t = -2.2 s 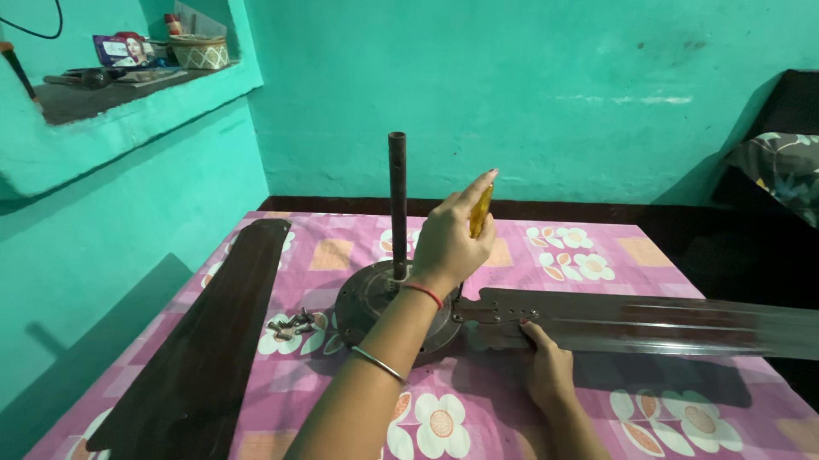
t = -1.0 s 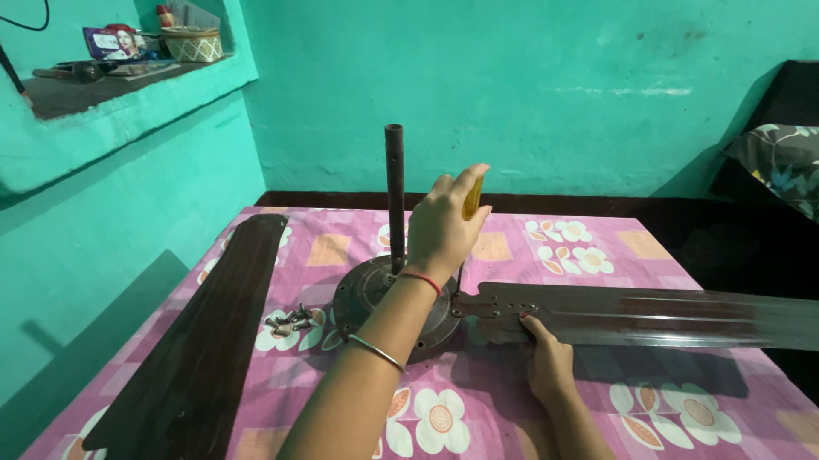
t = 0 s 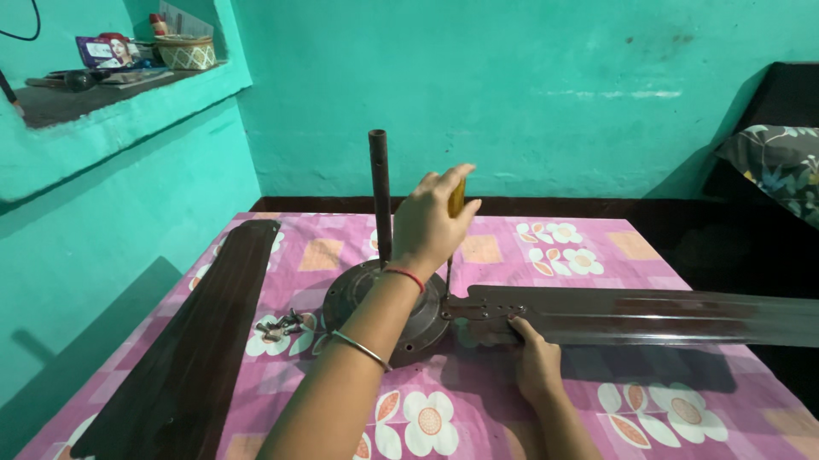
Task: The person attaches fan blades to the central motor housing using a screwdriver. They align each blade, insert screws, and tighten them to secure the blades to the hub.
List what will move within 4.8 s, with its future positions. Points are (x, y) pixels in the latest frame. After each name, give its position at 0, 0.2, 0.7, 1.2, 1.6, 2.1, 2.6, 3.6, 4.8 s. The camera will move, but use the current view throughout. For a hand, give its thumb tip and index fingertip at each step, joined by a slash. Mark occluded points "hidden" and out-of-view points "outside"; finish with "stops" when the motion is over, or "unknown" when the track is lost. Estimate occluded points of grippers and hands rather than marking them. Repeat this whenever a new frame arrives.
yellow-handled screwdriver: (456, 210) (451, 207) (453, 215) (459, 205) (455, 211) (459, 210) (465, 196) (456, 205) (461, 248)
left hand: (471, 204)/(467, 164) (468, 201)/(463, 159) (469, 195)/(469, 155) (477, 204)/(476, 166) (469, 203)/(466, 158) (474, 205)/(471, 159) (474, 199)/(470, 153) (470, 201)/(475, 154) (475, 243)/(455, 225)
right hand: (518, 339)/(513, 320) (521, 346)/(509, 320) (517, 341)/(508, 319) (514, 325)/(514, 319) (516, 321)/(513, 318) (514, 340)/(507, 319) (516, 337)/(518, 319) (517, 343)/(511, 320) (542, 320)/(539, 316)

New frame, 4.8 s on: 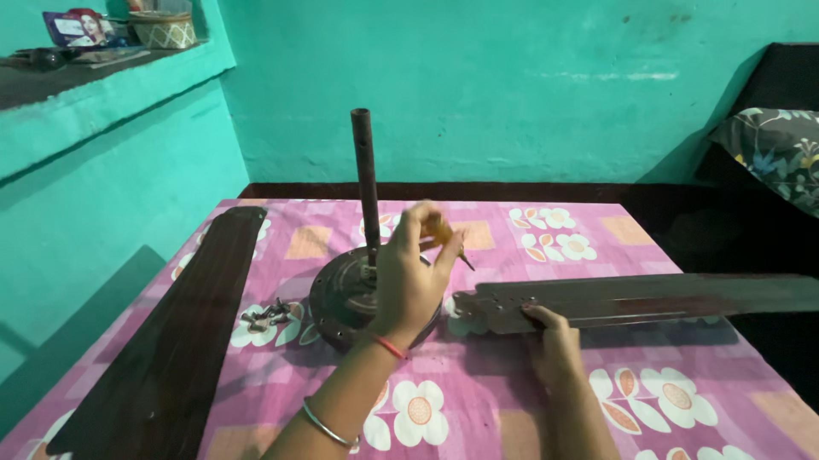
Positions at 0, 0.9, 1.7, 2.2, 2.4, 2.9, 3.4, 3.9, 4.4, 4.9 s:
yellow-handled screwdriver: (447, 240) (466, 328) stops
dark brown fan blade: (633, 300) (634, 308) (584, 320) (584, 320) (627, 312) (639, 309) (645, 314) (639, 302) (611, 268) (498, 121)
left hand: (461, 235)/(440, 216) (439, 292)/(438, 297) (281, 306)/(277, 306) (370, 282)/(368, 276) (464, 302)/(461, 297) (542, 302)/(519, 290) (538, 295)/(509, 290) (562, 300)/(523, 303) (529, 275)/(498, 293) (438, 142)/(427, 169)
right hand: (532, 310)/(529, 305) (569, 313)/(626, 334) (425, 335)/(430, 284) (483, 313)/(516, 277) (528, 317)/(592, 302) (548, 316)/(619, 316) (551, 317)/(616, 314) (564, 316)/(629, 322) (587, 292)/(588, 284) (482, 187)/(484, 177)

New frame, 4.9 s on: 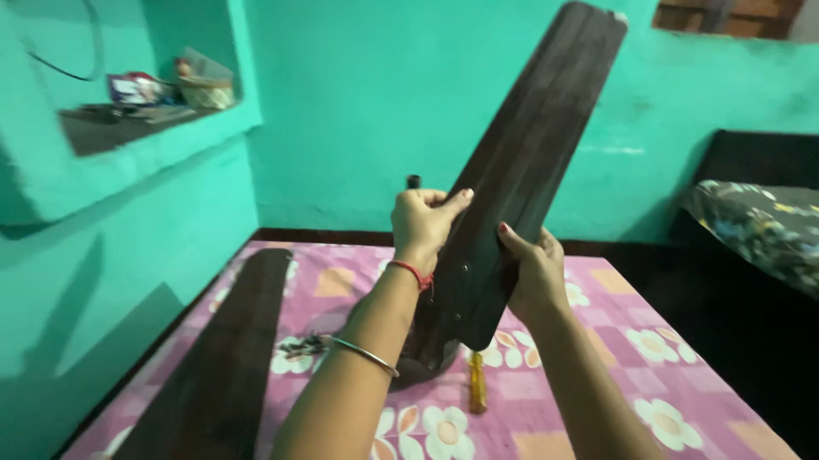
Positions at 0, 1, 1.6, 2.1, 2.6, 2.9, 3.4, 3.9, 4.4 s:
yellow-handled screwdriver: (476, 371) (476, 371) (476, 371) (476, 371) (476, 371) (476, 371) (489, 341) (439, 355) (431, 367)
dark brown fan blade: (518, 179) (208, 296) (227, 358) (222, 367) stops
round fan motor housing with downrod: (412, 345) (412, 345) (412, 345) (412, 345) (395, 333) stops
left hand: (469, 192)/(459, 212) (162, 288)/(145, 313) (185, 367)/(171, 389) (284, 316)/(278, 324) (340, 323)/(343, 320) (335, 335)/(332, 323) (348, 350)/(318, 334) (380, 315)/(374, 299) (387, 306)/(384, 295)
right hand: (502, 228)/(503, 220) (208, 305)/(213, 298) (224, 374)/(245, 369) (325, 348)/(324, 332) (446, 327)/(452, 317) (451, 332)/(455, 317) (474, 354)/(486, 342) (435, 373)/(440, 351) (435, 393)/(437, 366)

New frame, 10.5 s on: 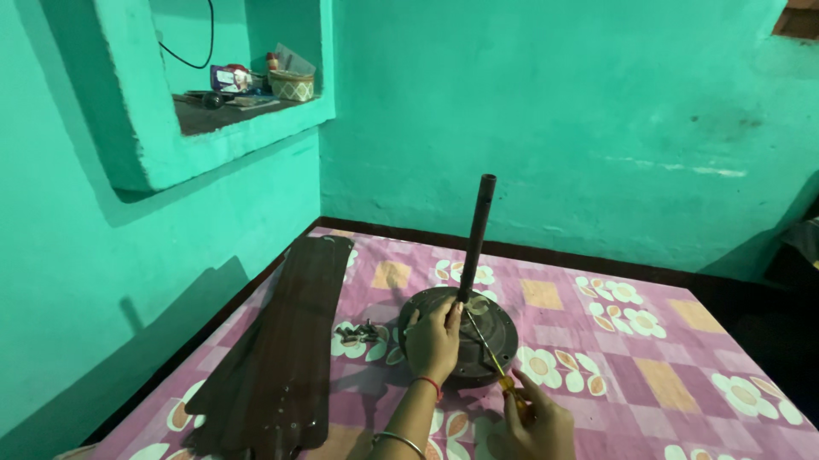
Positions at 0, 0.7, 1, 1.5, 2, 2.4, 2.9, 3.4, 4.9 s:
right hand: (508, 396)/(515, 372) (511, 394)/(511, 376) (509, 392)/(512, 376) (504, 390)/(498, 378) (508, 394)/(512, 369) (509, 392)/(503, 391) (506, 391)/(502, 384) (507, 396)/(508, 383) (511, 393)/(502, 388)

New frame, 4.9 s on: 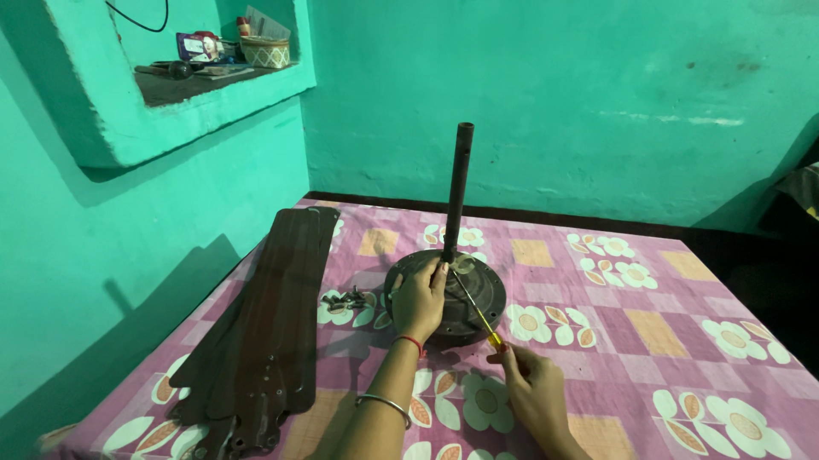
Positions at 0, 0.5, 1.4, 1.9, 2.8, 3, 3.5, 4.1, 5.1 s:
right hand: (502, 350)/(494, 346) (502, 351)/(502, 340) (503, 352)/(504, 339) (498, 351)/(506, 336) (501, 351)/(508, 342) (503, 351)/(512, 338) (502, 352)/(512, 338) (504, 350)/(505, 347) (503, 350)/(511, 336)

